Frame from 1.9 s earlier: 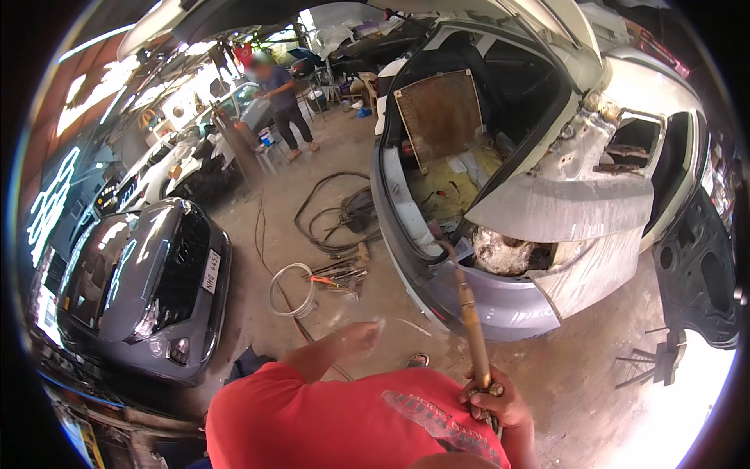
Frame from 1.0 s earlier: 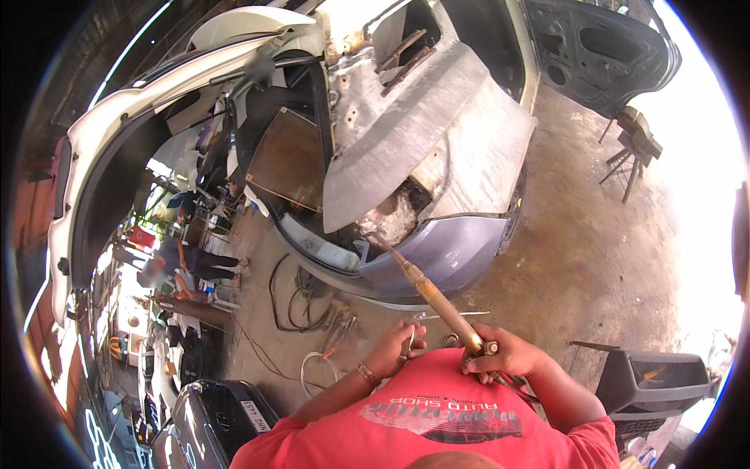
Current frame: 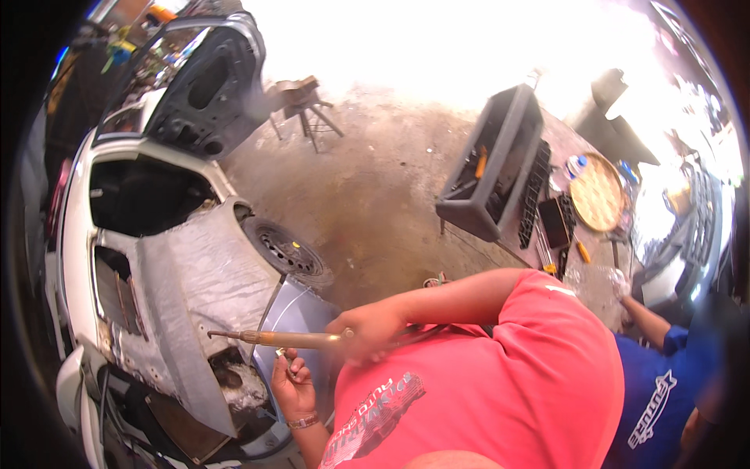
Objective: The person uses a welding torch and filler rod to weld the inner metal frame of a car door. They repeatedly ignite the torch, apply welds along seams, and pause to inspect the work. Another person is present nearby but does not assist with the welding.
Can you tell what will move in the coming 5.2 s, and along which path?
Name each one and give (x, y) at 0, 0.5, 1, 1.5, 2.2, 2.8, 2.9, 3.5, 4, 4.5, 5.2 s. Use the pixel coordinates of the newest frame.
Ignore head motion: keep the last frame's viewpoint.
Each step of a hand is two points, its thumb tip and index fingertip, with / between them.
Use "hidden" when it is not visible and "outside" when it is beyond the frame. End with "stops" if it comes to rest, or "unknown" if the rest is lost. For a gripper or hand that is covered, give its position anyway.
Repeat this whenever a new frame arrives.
brass welding torch: (295, 340) (306, 319) (329, 278) (312, 294) (300, 291) (299, 319) (296, 324) (298, 384) (310, 440) (310, 444) (309, 465)
coiled filler wire: (281, 334) (247, 304) (201, 292) (202, 293) (204, 308) (331, 334) (337, 340) (391, 428) (379, 441) (351, 465) outside
gold lighter: (281, 353) (250, 327) (223, 307) (215, 305) (223, 310) (345, 346) hidden hidden hidden (360, 460) outside
left hand: (278, 359)/(283, 349) (239, 325)/(249, 318) (205, 299)/(218, 298) (206, 304)/(209, 302) (211, 309)/(214, 310) (331, 338)/(343, 341) (339, 351)/(352, 354) (391, 431)/(402, 431) (381, 443)/(387, 440) (355, 464)/(358, 461) outside
right hand: (353, 365)/(341, 356) (355, 355)/(342, 342) (391, 326)/(370, 307) (381, 332)/(357, 316) (384, 319)/(357, 312) (381, 320)/(358, 318) (379, 322)/(357, 323) (354, 379)/(338, 374) (341, 433)/(332, 427) (339, 434)/(332, 429) (334, 457)/(327, 449)

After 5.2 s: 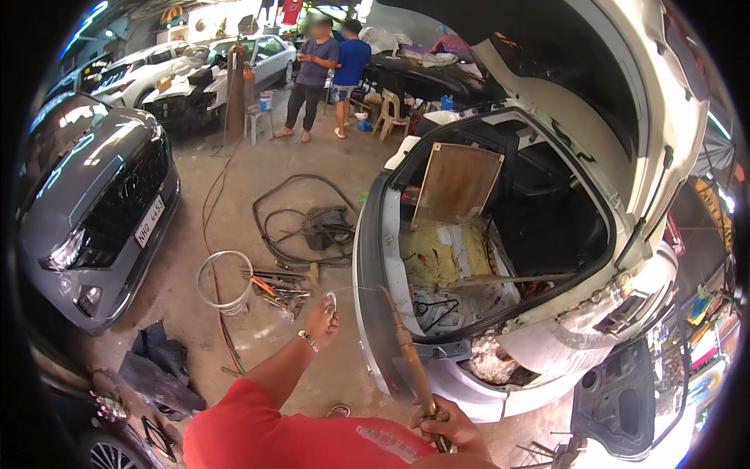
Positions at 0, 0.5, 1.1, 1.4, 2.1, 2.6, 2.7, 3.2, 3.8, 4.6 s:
brass welding torch: (412, 363) (401, 380) (470, 422) (514, 422) (527, 423) (519, 424) (519, 423) (517, 424) (520, 423) (544, 425)
coiled filler wire: (330, 300) (321, 286) (406, 338) (451, 356) (540, 359) (554, 335) (556, 337) (554, 333) (550, 339) (535, 355)
gold lighter: (329, 310) (318, 296) (394, 368) (435, 379) (524, 374) (537, 352) (539, 353) (536, 351) (533, 357) (520, 369)
left hand: (329, 300)/(332, 308) (320, 300)/(322, 306) (404, 344)/(401, 346) (449, 364)/(444, 353) (532, 349)/(532, 369) (547, 329)/(544, 348) (547, 332)/(546, 349) (544, 329)/(544, 347) (541, 335)/(540, 350) (533, 348)/(526, 361)
right hand: (421, 426)/(416, 404) (426, 432)/(411, 409) outside/(468, 448) outside/(502, 447) outside/(514, 447) outside/(507, 451) outside/(508, 450) outside/(505, 448) outside/(506, 450) outside/(524, 447)

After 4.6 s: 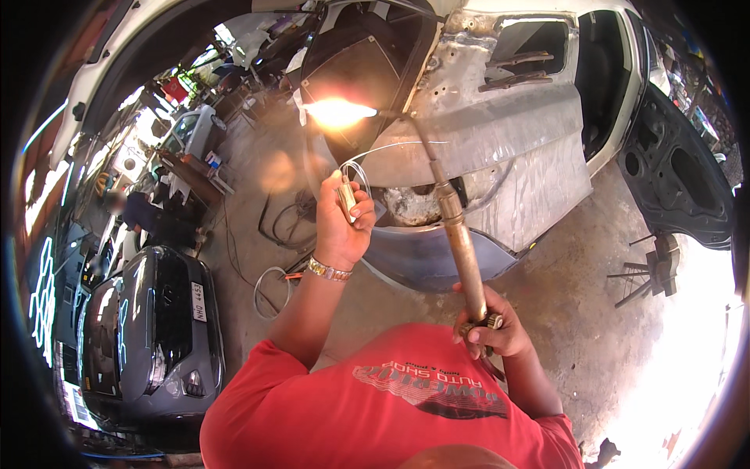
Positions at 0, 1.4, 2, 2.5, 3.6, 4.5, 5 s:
brass welding torch: (461, 244) (445, 247) (560, 238) (582, 236) (515, 182) (505, 179) (504, 183)
coiled filler wire: (355, 176) (342, 281) (350, 289) (357, 296) (428, 151) stops
gold lighter: (347, 199) hidden hidden hidden hidden (422, 148) (420, 152)
left hand: (335, 173)/(351, 188) (333, 287)/(345, 288) (348, 365)/(354, 366) (357, 307)/(363, 312) (421, 118)/(426, 110) (415, 123)/(419, 113) (411, 129)/(415, 112)
right hand: (470, 336)/(458, 284) (470, 346)/(485, 345) (546, 333)/(551, 333) (566, 317)/(566, 321) (515, 253)/(527, 260) (501, 253)/(517, 247) (499, 253)/(515, 246)

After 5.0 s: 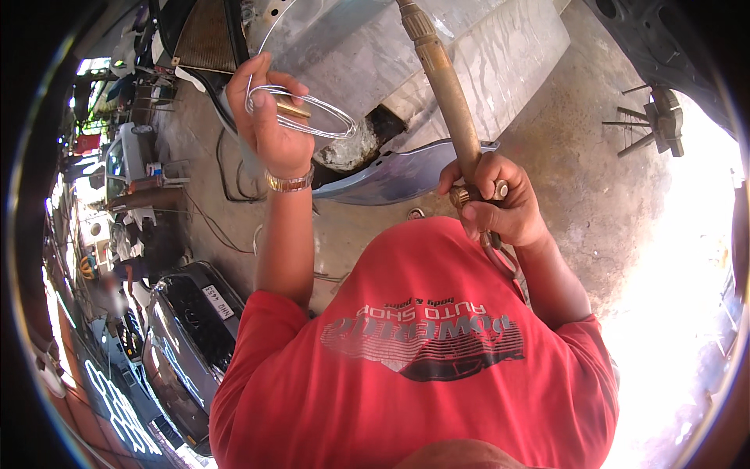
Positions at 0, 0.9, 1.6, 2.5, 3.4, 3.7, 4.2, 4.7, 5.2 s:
coiled filler wire: (305, 111) (304, 106) (305, 104) (304, 106) (304, 107) (304, 107) (304, 107) (308, 110) (286, 88)
left hand: (258, 94)/(256, 59) (260, 90)/(260, 49) (256, 92)/(255, 51) (250, 93)/(254, 53) (251, 92)/(254, 53) (252, 92)/(256, 53) (258, 89)/(261, 48) (274, 78)/(276, 44) (304, 63)/(306, 41)

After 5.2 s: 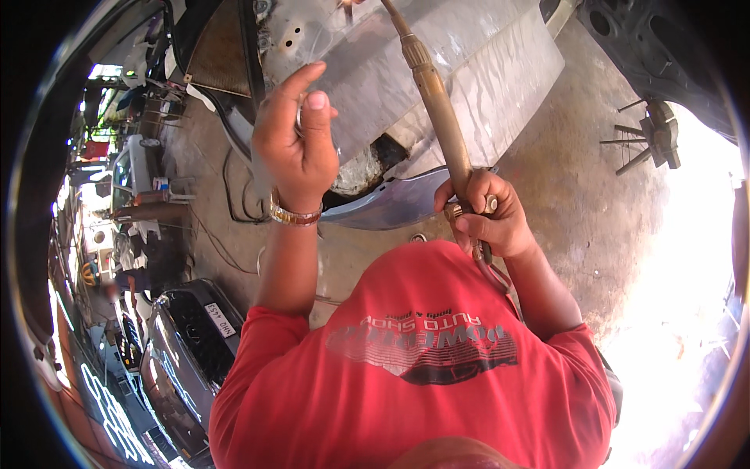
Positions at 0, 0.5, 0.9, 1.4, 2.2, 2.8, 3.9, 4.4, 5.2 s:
coiled filler wire: (301, 115) (343, 58) (341, 64) (329, 62) (334, 55) (336, 55) (333, 48) (327, 42) (324, 36)
left hand: (318, 93)/(320, 72) (354, 99)/(351, 69) (350, 94)/(338, 61) (332, 98)/(325, 65) (339, 97)/(329, 64) (342, 95)/(332, 62) (337, 88)/(330, 54) (333, 84)/(324, 51) (328, 74)/(320, 45)

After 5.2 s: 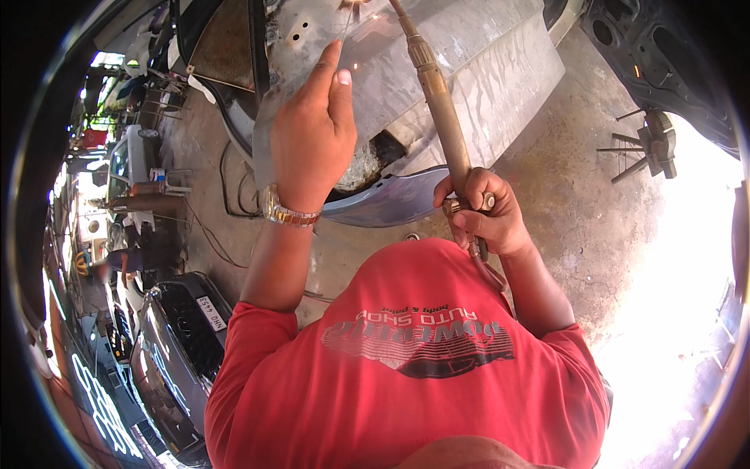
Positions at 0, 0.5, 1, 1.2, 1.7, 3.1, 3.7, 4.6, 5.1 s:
brass welding torch: (441, 109) (440, 107) (438, 105) (437, 105) (436, 102) (256, 191) (257, 165) (289, 179) (292, 162)
wooden-handled hammer: hidden hidden hidden hidden hidden (453, 454) (442, 460) (592, 194) (598, 143)
left hand: (346, 77)/(339, 47) (346, 72)/(339, 44) (346, 68)/(339, 40) (345, 66)/(339, 39) (339, 64)/(333, 39) (207, 170)/(232, 165) (286, 104)/(283, 102) (276, 155)/(278, 157) (283, 139)/(285, 142)
right hand: (457, 219)/(476, 205) (456, 218)/(476, 204) (454, 215)/(475, 202) (453, 216)/(475, 202) (453, 214)/(474, 200) (457, 397)/(458, 397) (441, 439)/(444, 442) (556, 183)/(607, 176) (578, 119)/(616, 123)

